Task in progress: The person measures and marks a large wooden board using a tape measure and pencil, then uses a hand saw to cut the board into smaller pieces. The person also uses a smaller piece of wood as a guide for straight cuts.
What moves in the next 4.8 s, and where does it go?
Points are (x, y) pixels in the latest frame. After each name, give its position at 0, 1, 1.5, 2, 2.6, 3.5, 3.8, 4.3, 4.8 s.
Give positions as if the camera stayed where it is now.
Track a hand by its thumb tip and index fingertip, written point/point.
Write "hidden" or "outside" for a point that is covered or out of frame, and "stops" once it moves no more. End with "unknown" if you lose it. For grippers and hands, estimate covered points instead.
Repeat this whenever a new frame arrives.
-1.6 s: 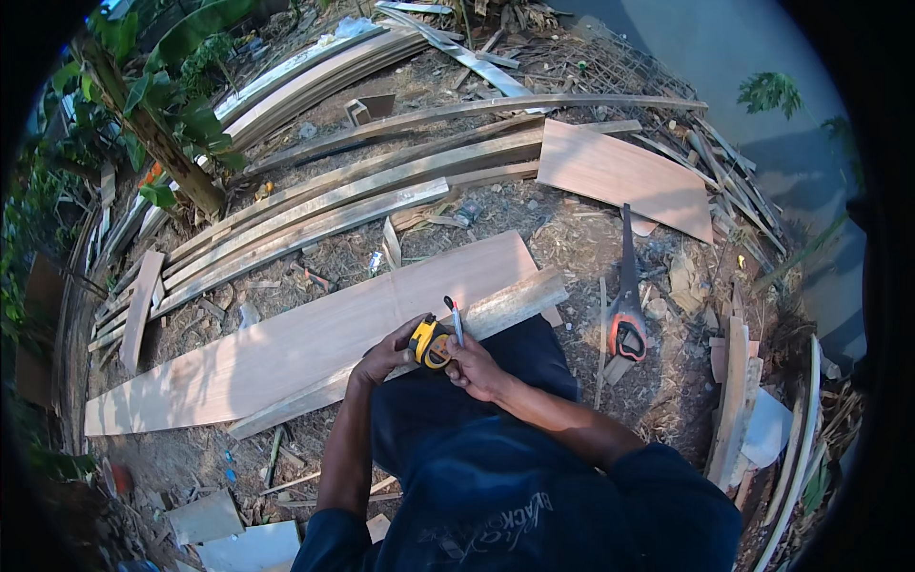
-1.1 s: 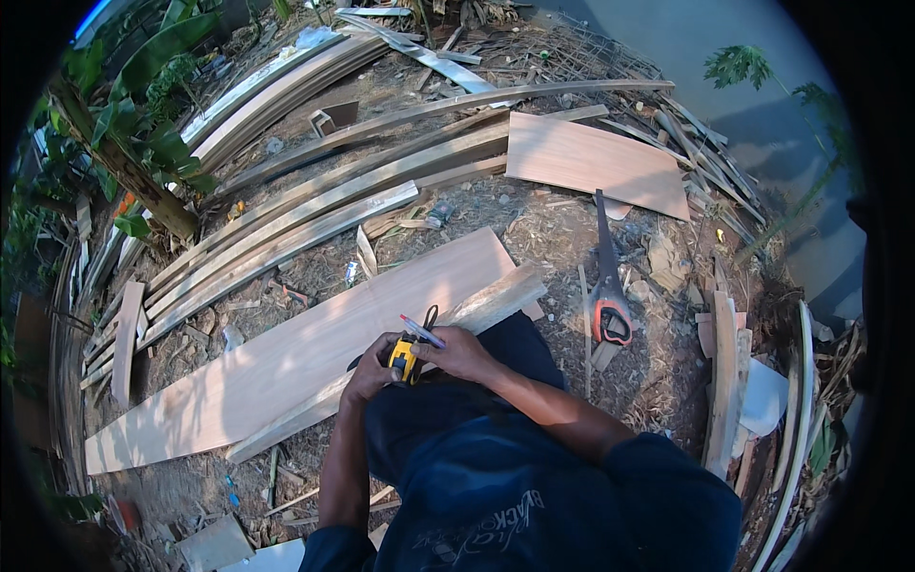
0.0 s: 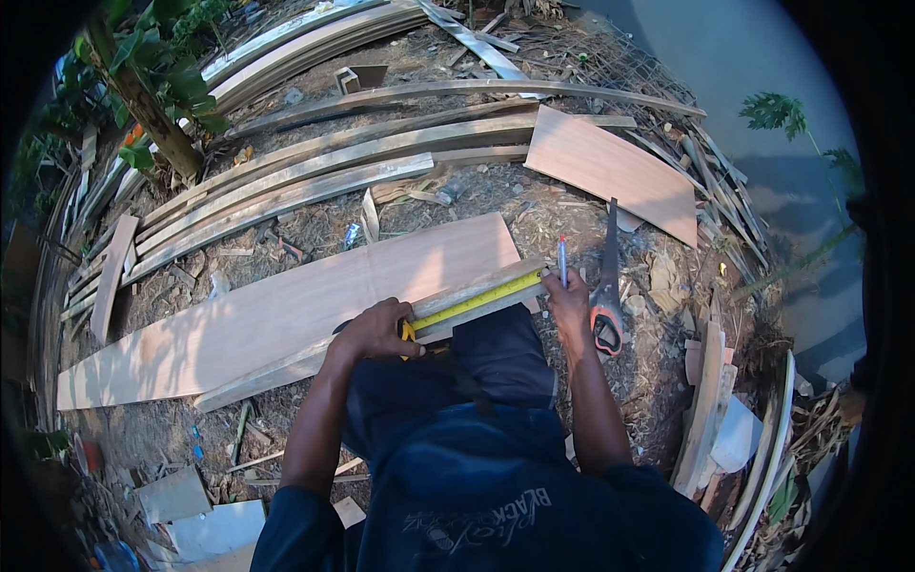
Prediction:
white pen with red tip: (562, 260) (552, 248) (575, 228) (459, 283) (459, 288) (459, 288) (459, 288) (456, 289) (474, 296)
long weathered wooden batten: (372, 339) (357, 336) (351, 339) (342, 342) stops
left hand: (420, 354)/(408, 322) (409, 317)/(397, 320) (415, 313)/(400, 317) (418, 312)/(405, 312) (420, 313)/(406, 313) (420, 314)/(404, 315) (422, 318)/(407, 313) (421, 321)/(407, 318) (422, 327)/(409, 322)
right hand: (544, 272)/(549, 279) (535, 263)/(544, 271) (558, 240)/(554, 249) (433, 295)/(439, 288) (437, 296)/(442, 291) stops

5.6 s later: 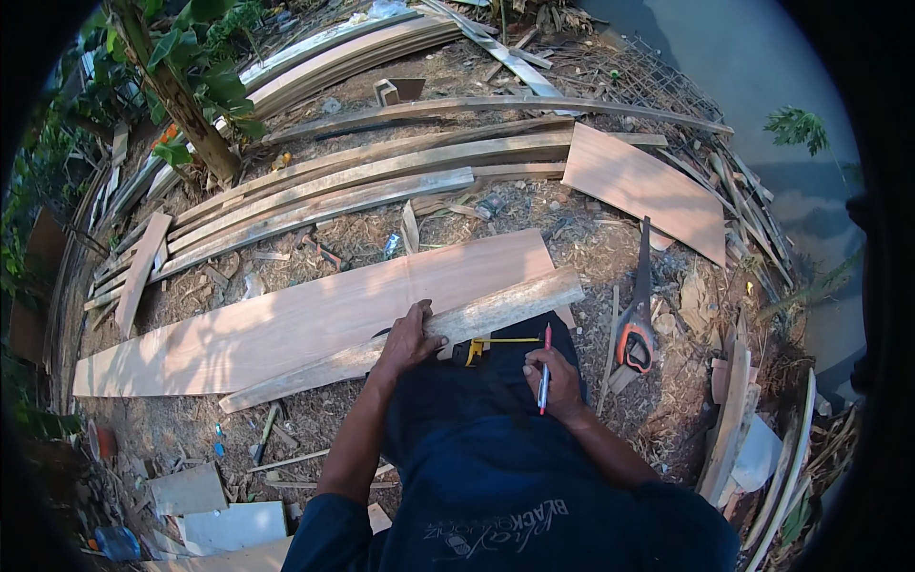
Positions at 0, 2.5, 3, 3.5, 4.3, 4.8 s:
long weathered wooden batten: (406, 340) (421, 338) (415, 334) (413, 322) (379, 342) (384, 342)
hand saw with orange handle: (638, 310) (638, 310) (636, 312) (645, 306) (483, 339) (480, 346)
left hand: (445, 340)/(432, 309) (445, 335)/(435, 313) (440, 320)/(435, 312) (448, 288)/(442, 294) (426, 279)/(419, 299) (426, 288)/(419, 292)
right hand: (527, 367)/(534, 355) (795, 314)/(799, 247) (616, 366)/(623, 353) (636, 356)/(644, 346) (513, 392)/(529, 388) (511, 404)/(529, 401)

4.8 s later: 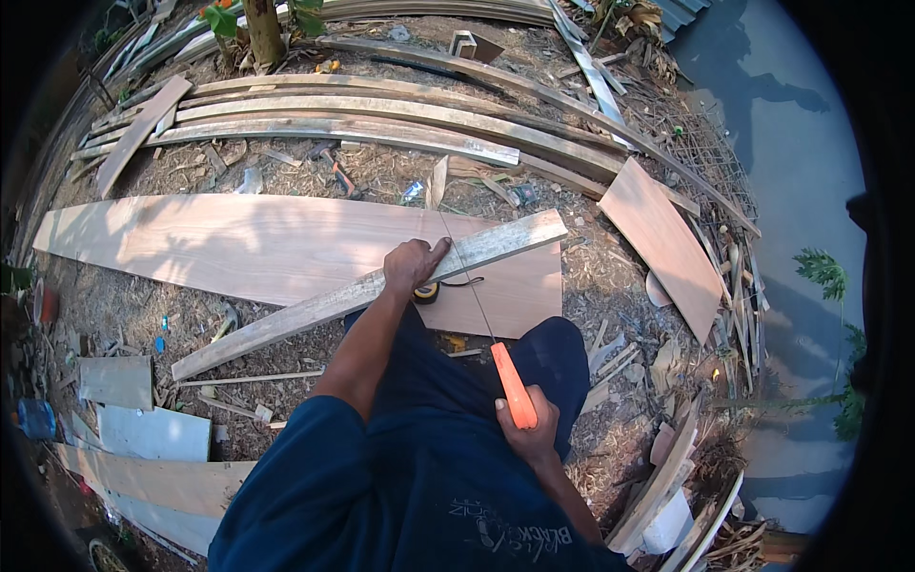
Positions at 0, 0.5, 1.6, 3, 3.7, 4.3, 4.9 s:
long weathered wooden batten: (375, 289) (374, 286) (374, 281) (356, 292) (354, 290) (364, 286) (361, 284)
hand saw with orange handle: (493, 337) (495, 345) (490, 335) (472, 301) (485, 345) (492, 330) (453, 254)
left hand: (439, 251)/(428, 252) (437, 245)/(430, 247) (432, 245)/(428, 241) (429, 231)/(423, 246) (418, 225)/(414, 246) (423, 228)/(413, 248) (417, 222)/(408, 243)
right hand: (499, 404)/(518, 407) (496, 410)/(514, 409) (493, 400)/(507, 393) (492, 359)/(506, 361) (502, 409)/(519, 406) (502, 382)/(517, 380) (474, 323)/(491, 322)

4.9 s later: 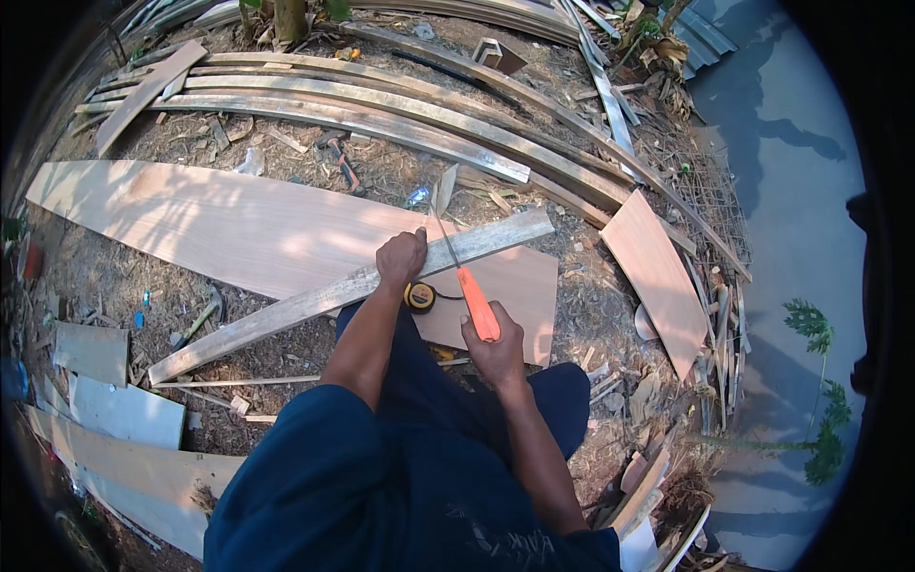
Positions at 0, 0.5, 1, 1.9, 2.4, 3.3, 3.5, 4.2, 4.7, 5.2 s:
long weathered wooden batten: (356, 286) (353, 287) (351, 286) (354, 287) (350, 287) (345, 282) (349, 289) (332, 291) (332, 290) (344, 286)
hand saw with orange handle: (462, 272) (457, 275) (440, 264) (474, 342) (475, 351) (485, 373) (443, 262) (485, 377) (483, 371) (478, 363)
left hand: (422, 230)/(409, 249) (415, 226)/(402, 249) (412, 232)/(397, 254) (403, 238)/(391, 257) (404, 233)/(392, 250) (400, 229)/(389, 250) (405, 237)/(393, 257) (398, 228)/(390, 248) (399, 225)/(392, 245) (399, 232)/(388, 252)
right hand: (474, 344)/(491, 345) (470, 353)/(487, 350) (443, 321)/(459, 317) (471, 415)/(488, 406) (481, 419)/(495, 410) (491, 447)/(507, 438) (447, 322)/(465, 323) (493, 446)/(503, 433) (488, 439)/(500, 418) (480, 430)/(493, 419)

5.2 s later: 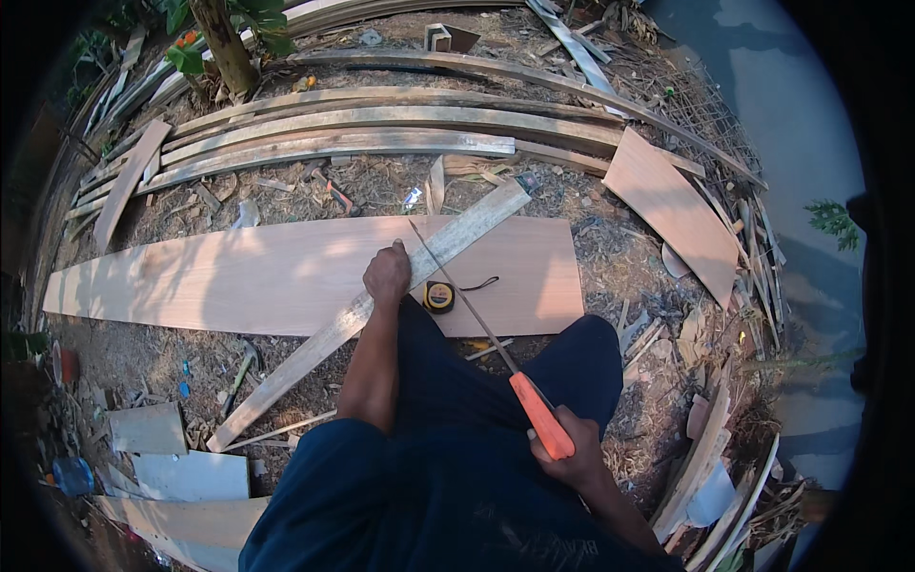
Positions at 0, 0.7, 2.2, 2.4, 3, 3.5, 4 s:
long weathered wooden batten: (363, 307) (362, 306) (361, 297) (376, 311) (368, 304) (310, 330) (291, 313)
hand saw with orange handle: (502, 352) (443, 282) (504, 341) (477, 291) (465, 288) (487, 293) (597, 318)
left hand: (400, 241)/(396, 262) (392, 237)/(390, 258) (396, 224)/(394, 246) (409, 235)/(407, 255) (399, 229)/(398, 251) (377, 218)/(375, 240) (427, 292)/(419, 283)
right hand: (519, 418)/(529, 404) (465, 344)/(482, 336) (520, 399)/(539, 394) (504, 350)/(522, 349) (487, 351)/(505, 345) (509, 341)/(525, 340) (603, 396)/(616, 393)

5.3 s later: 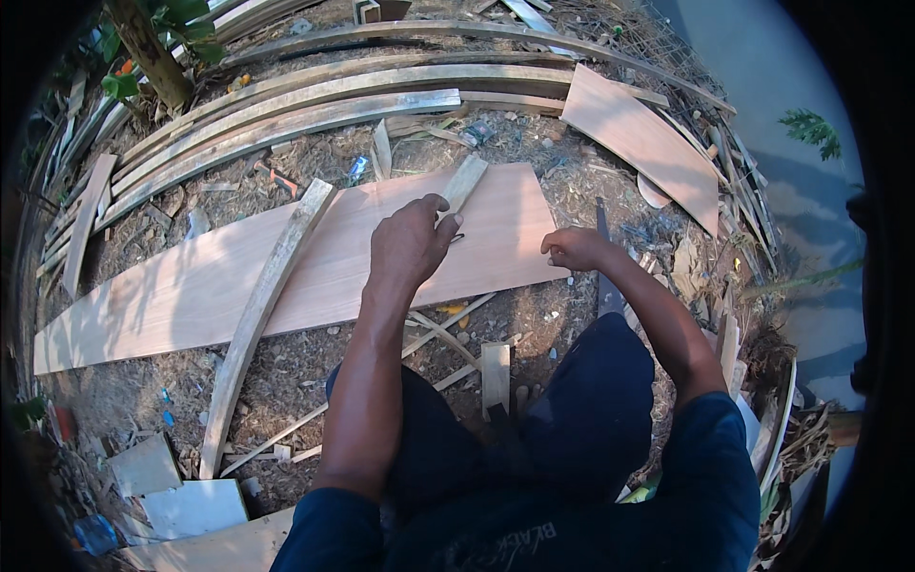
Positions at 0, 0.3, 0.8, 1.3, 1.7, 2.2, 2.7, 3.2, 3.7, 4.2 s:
short wooden block: (460, 186) (460, 186) (461, 190) (500, 265) (523, 303) (521, 296) (518, 292) (517, 291) (515, 291) hidden
left hand: (455, 218)/(439, 206) (439, 266)/(421, 243) (398, 357)/(371, 332) (432, 363)/(413, 343) (484, 332)/(468, 325) (476, 319)/(468, 309) (474, 306)/(466, 305) (472, 307)/(468, 306) (428, 288)/(432, 298) (419, 281)/(428, 288)
right hand: (552, 269)/(545, 253) (486, 327)/(473, 312) (470, 212)/(460, 192) (508, 285)/(499, 247) (534, 315)/(544, 293) (544, 296)/(548, 288) (542, 290)/(548, 283) (541, 287)/(548, 280) (547, 275)/(545, 271) (538, 279)/(537, 272)

